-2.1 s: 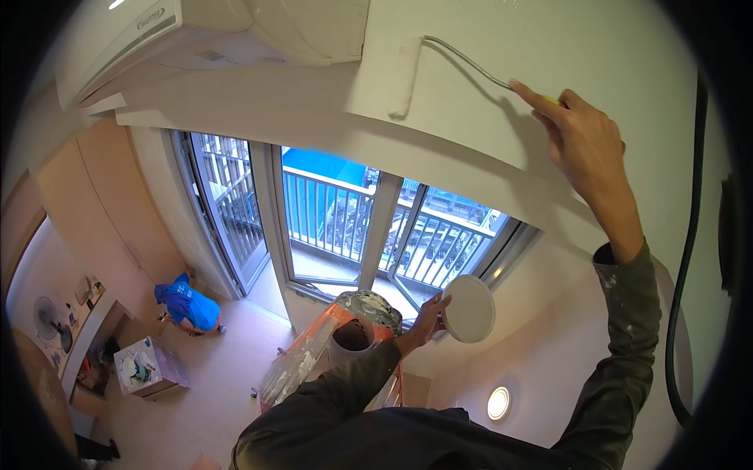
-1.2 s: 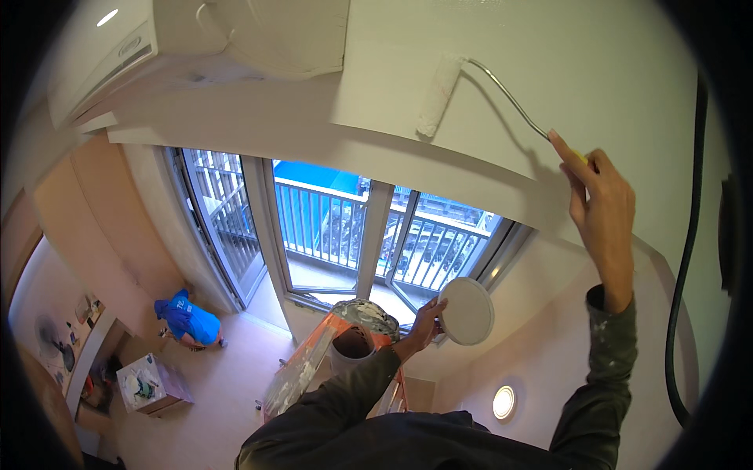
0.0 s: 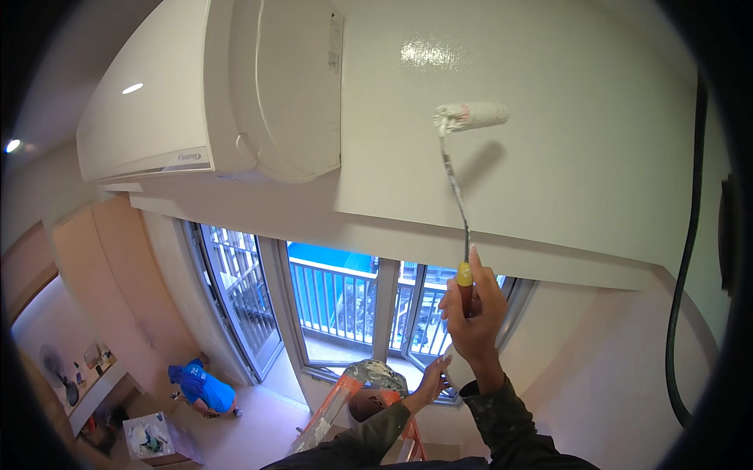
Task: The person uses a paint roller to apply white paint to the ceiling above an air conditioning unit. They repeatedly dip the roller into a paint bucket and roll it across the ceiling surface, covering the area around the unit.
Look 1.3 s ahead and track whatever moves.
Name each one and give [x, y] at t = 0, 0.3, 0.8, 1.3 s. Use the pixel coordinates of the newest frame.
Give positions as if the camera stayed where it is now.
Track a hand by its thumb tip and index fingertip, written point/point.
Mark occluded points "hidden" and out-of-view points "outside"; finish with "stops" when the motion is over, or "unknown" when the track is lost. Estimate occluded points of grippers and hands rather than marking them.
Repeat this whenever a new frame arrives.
small paint roller: [451, 174] [416, 186] [401, 152] [395, 49]
right hand: [452, 285]/[467, 247] [426, 277]/[439, 242] [401, 236]/[417, 197] [390, 111]/[406, 81]

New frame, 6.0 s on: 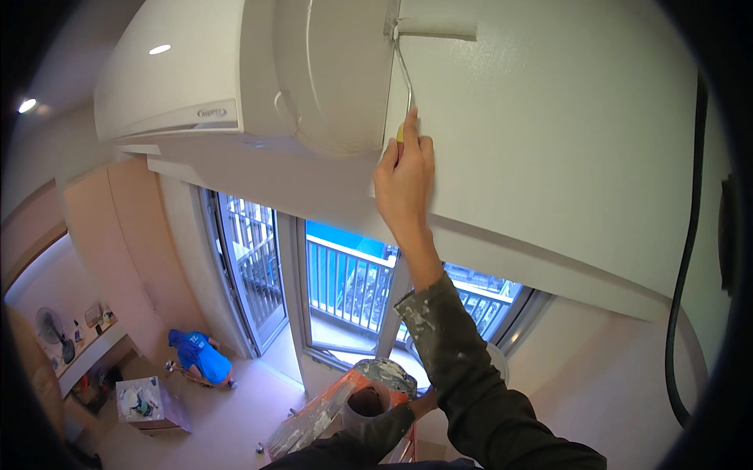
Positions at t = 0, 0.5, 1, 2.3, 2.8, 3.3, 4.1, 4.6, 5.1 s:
small paint roller: [404, 68] [405, 55] outside outside outside outside outside outside outside
right hand: [395, 144]/[417, 112] [393, 133]/[416, 101] [401, 39]/[423, 16] outside outside outside outside outside outside

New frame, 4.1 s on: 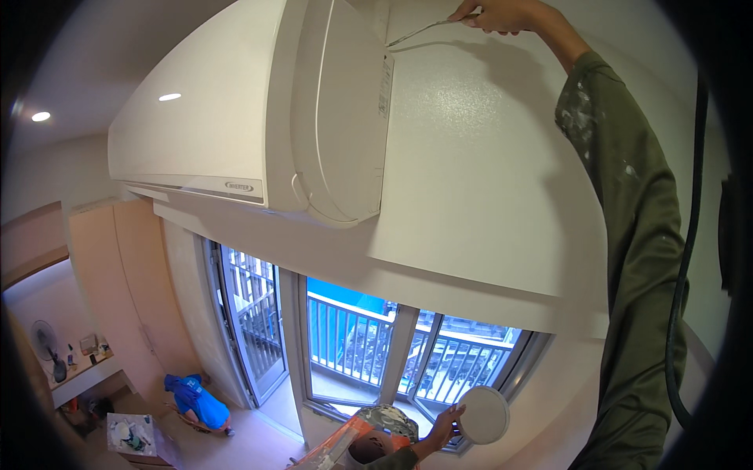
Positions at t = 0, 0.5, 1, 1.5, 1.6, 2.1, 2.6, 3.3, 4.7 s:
small paint roller: [419, 32] [427, 35] [430, 37] [489, 47] [476, 45] [449, 92] [430, 38] [420, 30] outside
right hand: [479, 24]/[462, 17] [486, 27]/[469, 20] [473, 27]/[460, 21] [557, 47]/[542, 38] [552, 42]/[534, 33] [475, 158]/[477, 128] [433, 83]/[447, 66] [410, 73]/[425, 59] [523, 7]/[498, 3]

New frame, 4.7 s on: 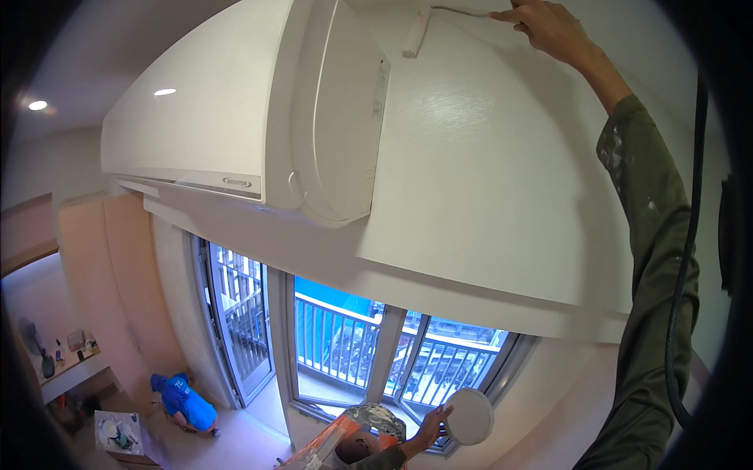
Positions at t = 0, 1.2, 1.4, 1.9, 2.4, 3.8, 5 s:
small paint roller: [447, 9] outside [400, 16] outside outside [469, 18] [501, 30]
right hand: [522, 20]/[498, 15] outside outside outside outside [566, 11]/[537, 5] [599, 26]/[572, 17]

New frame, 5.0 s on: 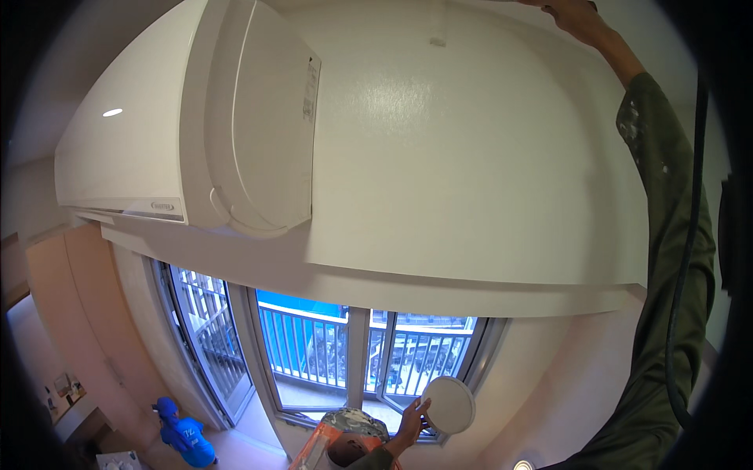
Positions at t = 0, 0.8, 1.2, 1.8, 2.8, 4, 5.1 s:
small paint roller: [440, 16] [485, 1] [381, 15] [470, 28] [490, 14] [435, 38] [515, 84]
right hand: [546, 5]/outside [566, 15]/[541, 5] outside [571, 19]/[545, 10] [569, 28]/[544, 20] [539, 22]/[511, 15] [608, 80]/[588, 71]

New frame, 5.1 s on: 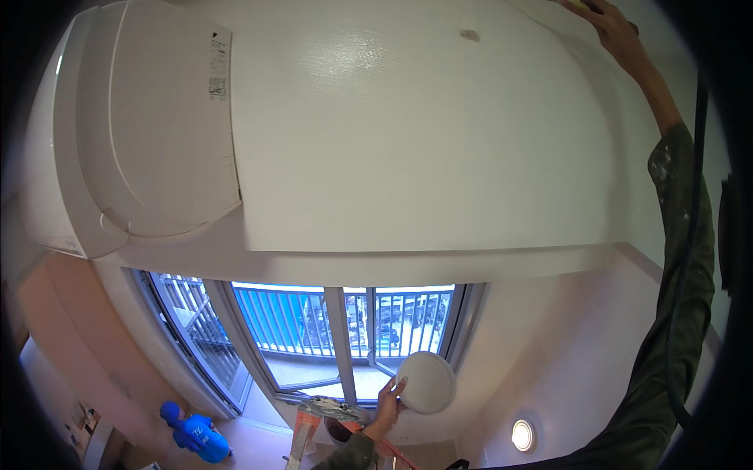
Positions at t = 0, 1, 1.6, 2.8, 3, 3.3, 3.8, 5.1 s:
small paint roller: [469, 19] [525, 33] [436, 55] [453, 237] [462, 190] [466, 82] [631, 128] [634, 73]
round white paint bucket lid: [425, 382] [424, 384] [430, 381] [415, 390] [422, 383] [419, 379] [416, 386] [408, 388]
left hand: [405, 381]/[406, 375] [400, 381]/[402, 377] [409, 377]/[410, 371] [404, 378]/[406, 371] [405, 377]/[408, 371] [395, 376]/[398, 369] [392, 383]/[395, 374] [386, 385]/[389, 376]
right hand: [588, 14]/[562, 3] [566, 103]/[559, 65] [429, 82]/[429, 57] [428, 329]/[441, 296] [434, 284]/[451, 244] [437, 174]/[455, 133] [621, 175]/[628, 158] [639, 99]/[636, 86]

